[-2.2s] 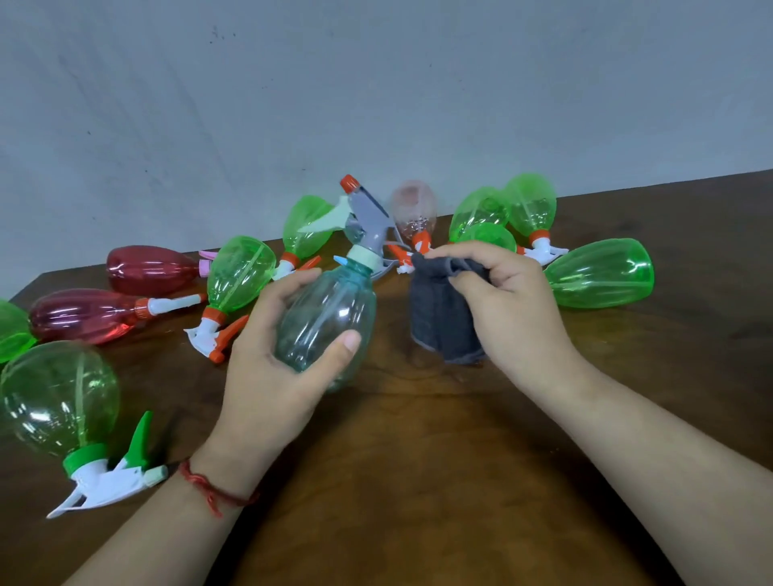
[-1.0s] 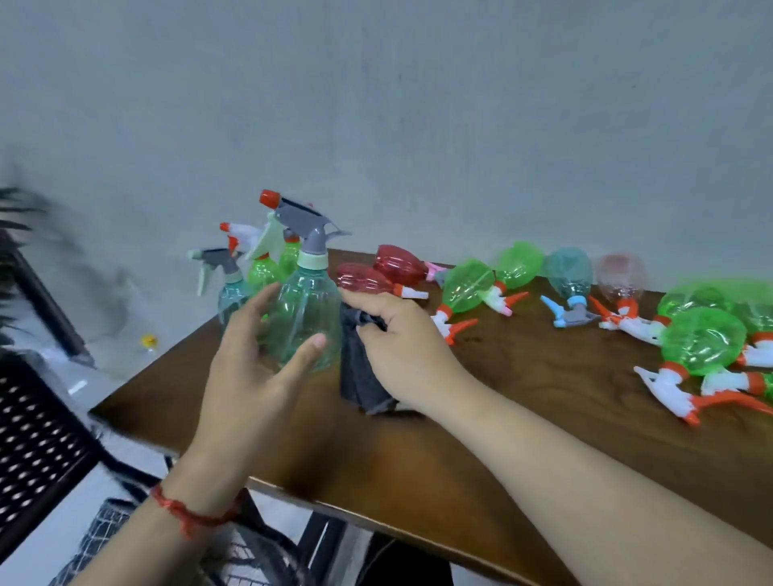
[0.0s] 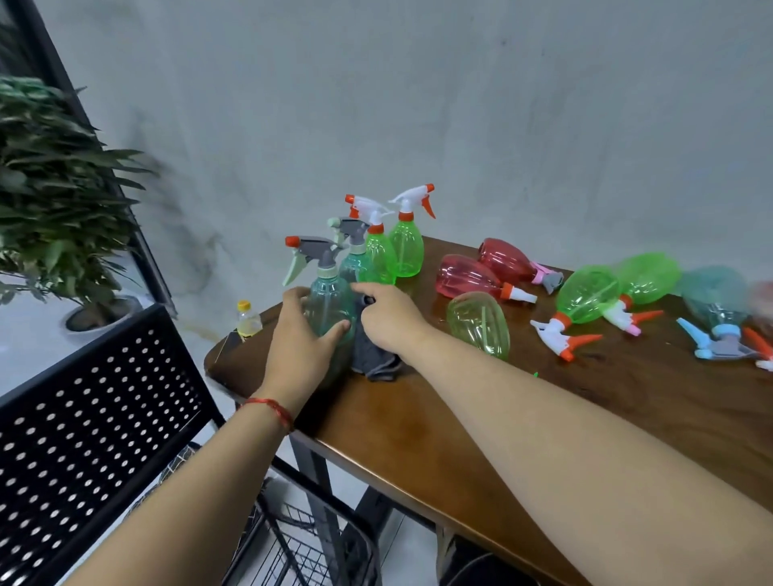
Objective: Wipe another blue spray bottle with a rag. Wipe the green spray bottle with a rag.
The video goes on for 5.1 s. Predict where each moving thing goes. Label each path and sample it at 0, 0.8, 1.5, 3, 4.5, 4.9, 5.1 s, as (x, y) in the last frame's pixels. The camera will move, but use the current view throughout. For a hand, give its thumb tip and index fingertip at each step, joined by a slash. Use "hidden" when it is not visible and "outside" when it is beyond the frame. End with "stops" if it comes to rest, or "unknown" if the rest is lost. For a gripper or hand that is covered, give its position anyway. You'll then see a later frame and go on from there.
blue spray bottle with grey head and orange nozzle: (329, 308) (361, 280) (361, 280) (361, 280) hidden hidden hidden
green spray bottle with white head and green trigger: (481, 329) (481, 329) (481, 329) (591, 355) hidden (757, 424) outside
dark grey rag: (372, 348) (430, 305) (612, 369) (727, 406) hidden outside outside
left hand: (349, 323)/(311, 294) (393, 297)/(385, 287) (581, 317)/(570, 348) (622, 400)/(620, 328) unknown
right hand: (375, 315)/(351, 281) (430, 279)/(429, 269) (605, 346)/(596, 327) (727, 384)/(723, 367) unknown

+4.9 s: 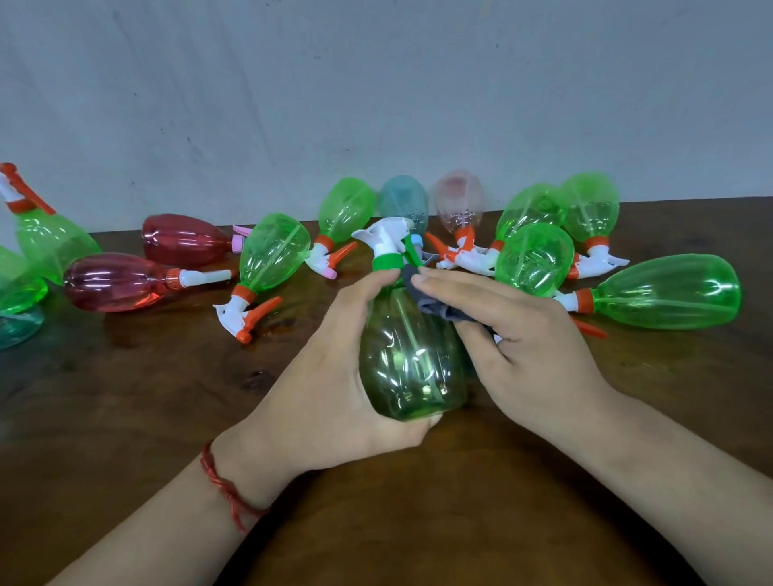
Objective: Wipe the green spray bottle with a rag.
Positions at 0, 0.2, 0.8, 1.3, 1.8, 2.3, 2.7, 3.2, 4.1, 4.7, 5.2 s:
green spray bottle with white head and green trigger: (408, 341) (393, 329) (353, 303) (407, 351) (398, 336) (386, 328) (415, 350) (361, 309) (415, 348) (364, 309) (404, 344)
dark grey rag: (442, 307) (429, 314) (428, 347) (455, 315) (432, 315) (433, 331) (449, 312) (434, 350) (456, 306) (432, 338) (454, 304)
left hand: (399, 336)/(367, 296) (420, 409)/(377, 275) (408, 364)/(347, 254) (410, 333)/(417, 368) (423, 412)/(384, 287) (423, 397)/(374, 269) (400, 332)/(396, 299) (404, 363)/(355, 266) (394, 299)/(390, 280) (400, 368)/(356, 261) (404, 419)/(389, 297)
right hand: (466, 314)/(424, 274) (465, 326)/(415, 292) (460, 343)/(404, 319) (463, 319)/(425, 277) (465, 329)/(421, 289) (462, 329)/(412, 297) (471, 316)/(424, 290) (466, 341)/(409, 320) (467, 310)/(433, 282) (464, 339)/(415, 308) (462, 312)/(428, 278)

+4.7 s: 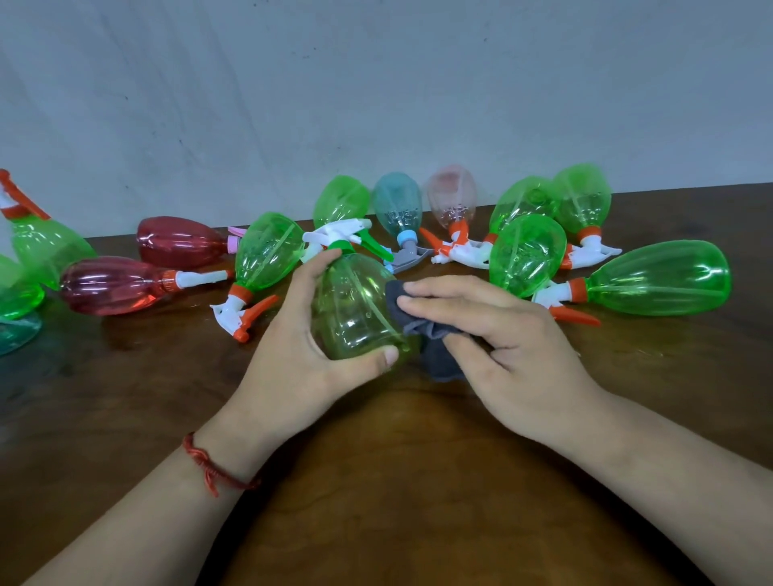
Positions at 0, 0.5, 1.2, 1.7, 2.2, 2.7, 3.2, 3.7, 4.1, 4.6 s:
green spray bottle with white head and green trigger: (358, 302) (399, 336) (350, 300) (389, 326) (406, 338) (354, 306) (396, 326) (407, 337) (351, 302) (394, 321)
dark grey rag: (425, 329) (446, 295) (416, 336) (444, 312) (450, 297) (409, 339) (441, 298) (434, 294) (409, 332) (450, 310)
left hand: (395, 359)/(349, 255) (400, 410)/(382, 290) (392, 357)/(338, 255) (409, 376)/(382, 266) (393, 341)/(380, 279) (407, 359)/(346, 255) (420, 393)/(386, 270) (432, 406)/(399, 273) (404, 356)/(347, 258) (422, 387)/(379, 268)
right hand: (457, 329)/(407, 299) (455, 302)/(420, 269) (456, 337)/(398, 313) (455, 307)/(417, 278) (460, 302)/(427, 274) (449, 336)/(395, 323) (466, 300)/(429, 271) (465, 304)/(425, 279) (443, 329)/(397, 318) (457, 301)/(421, 271)

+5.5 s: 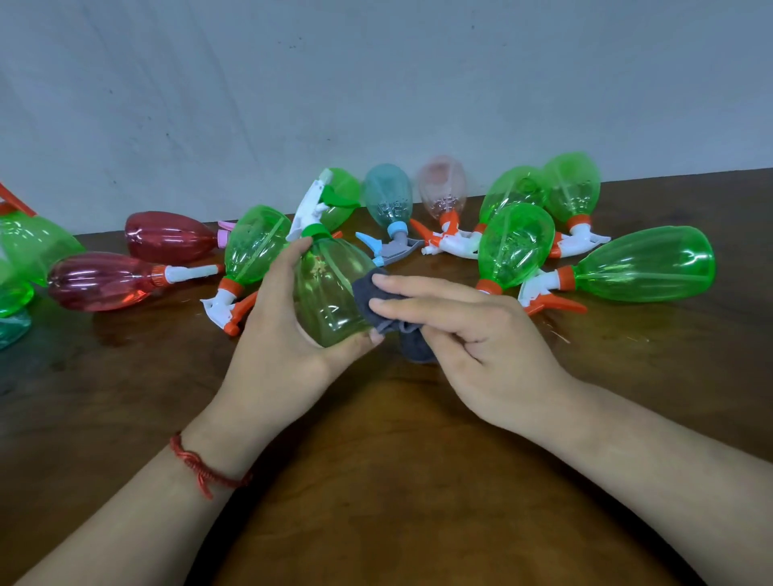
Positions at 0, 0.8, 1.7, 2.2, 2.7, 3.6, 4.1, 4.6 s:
green spray bottle with white head and green trigger: (335, 288) (388, 322) (391, 329) (392, 326) (338, 297) (386, 324) (334, 291) (396, 318)
dark grey rag: (391, 317) (411, 286) (428, 290) (426, 292) (387, 314) (420, 288) (390, 322) (452, 301)
left hand: (388, 336)/(323, 240) (415, 387)/(381, 259) (415, 398)/(382, 273) (417, 401)/(388, 266) (397, 340)/(337, 248) (414, 397)/(381, 262) (386, 343)/(332, 240) (409, 391)/(382, 263)
right hand: (432, 317)/(381, 298) (442, 296)/(397, 270) (448, 294)/(406, 264) (449, 295)/(407, 269) (434, 322)/(378, 311) (446, 294)/(403, 267) (429, 323)/(377, 303) (454, 289)/(415, 252)

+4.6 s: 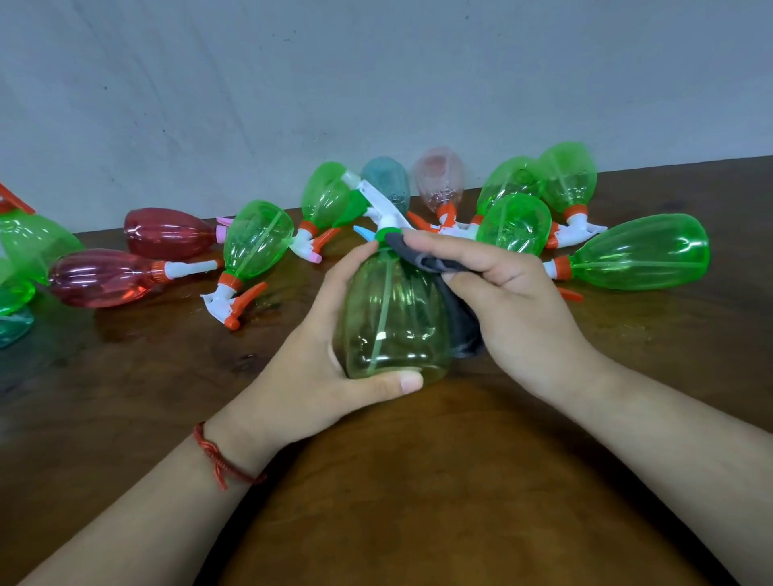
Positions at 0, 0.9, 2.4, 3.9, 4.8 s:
green spray bottle with white head and green trigger: (394, 308) (371, 303) (389, 309) (312, 266) (344, 254)
dark grey rag: (449, 290) (425, 302) (458, 291) (363, 286) (387, 364)
left hand: (407, 380)/(379, 254) (407, 362)/(363, 247) (405, 383)/(371, 258) (313, 253)/(290, 208) (375, 295)/(327, 218)
right hand: (450, 278)/(411, 242) (447, 289)/(393, 266) (450, 276)/(412, 238) (412, 308)/(352, 285) (427, 316)/(358, 288)

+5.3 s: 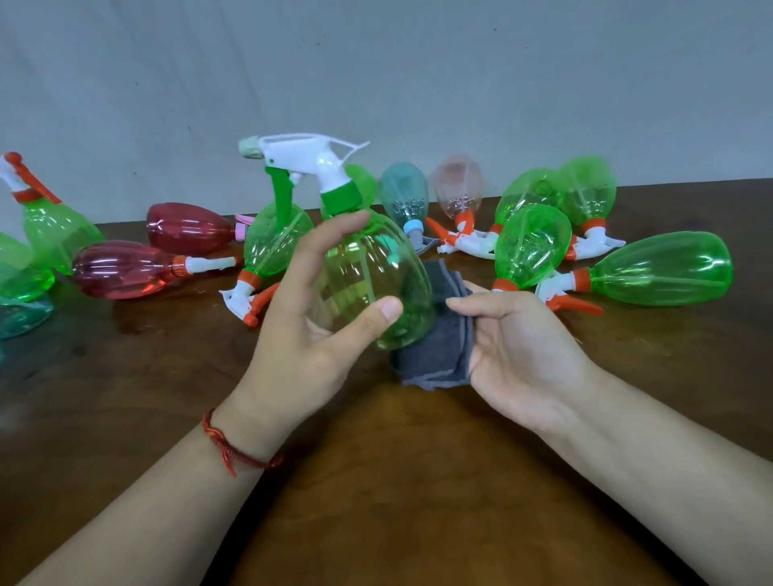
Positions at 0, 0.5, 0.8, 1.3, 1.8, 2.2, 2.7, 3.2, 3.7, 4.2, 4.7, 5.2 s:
green spray bottle with white head and green trigger: (370, 272) (395, 313) (433, 334) (419, 335) (397, 320) (417, 330) (415, 342) (409, 338) (395, 307) (402, 289) (390, 292) (389, 313)
dark grey rag: (437, 329) (506, 239) (468, 228) (442, 238) (484, 280) (454, 233) (531, 228) (525, 242) (476, 304) (472, 297) (483, 288) (556, 216)
left hand: (389, 298)/(360, 224) (424, 343)/(356, 217) (459, 367)/(412, 228) (458, 362)/(418, 236) (434, 338)/(369, 224) (447, 354)/(393, 227) (430, 371)/(407, 240) (418, 366)/(395, 241) (401, 318)/(353, 224) (405, 294)/(378, 250) (384, 289)/(371, 258) (407, 322)/(384, 258)
right hand: (443, 309)/(411, 280) (524, 224)/(526, 195) (487, 252)/(465, 202) (462, 283)/(414, 235) (505, 264)/(460, 235) (494, 256)/(455, 217) (547, 210)/(534, 166) (543, 224)/(528, 170) (482, 277)/(455, 251) (489, 277)/(459, 251) (499, 268)/(478, 234) (582, 211)/(570, 166)

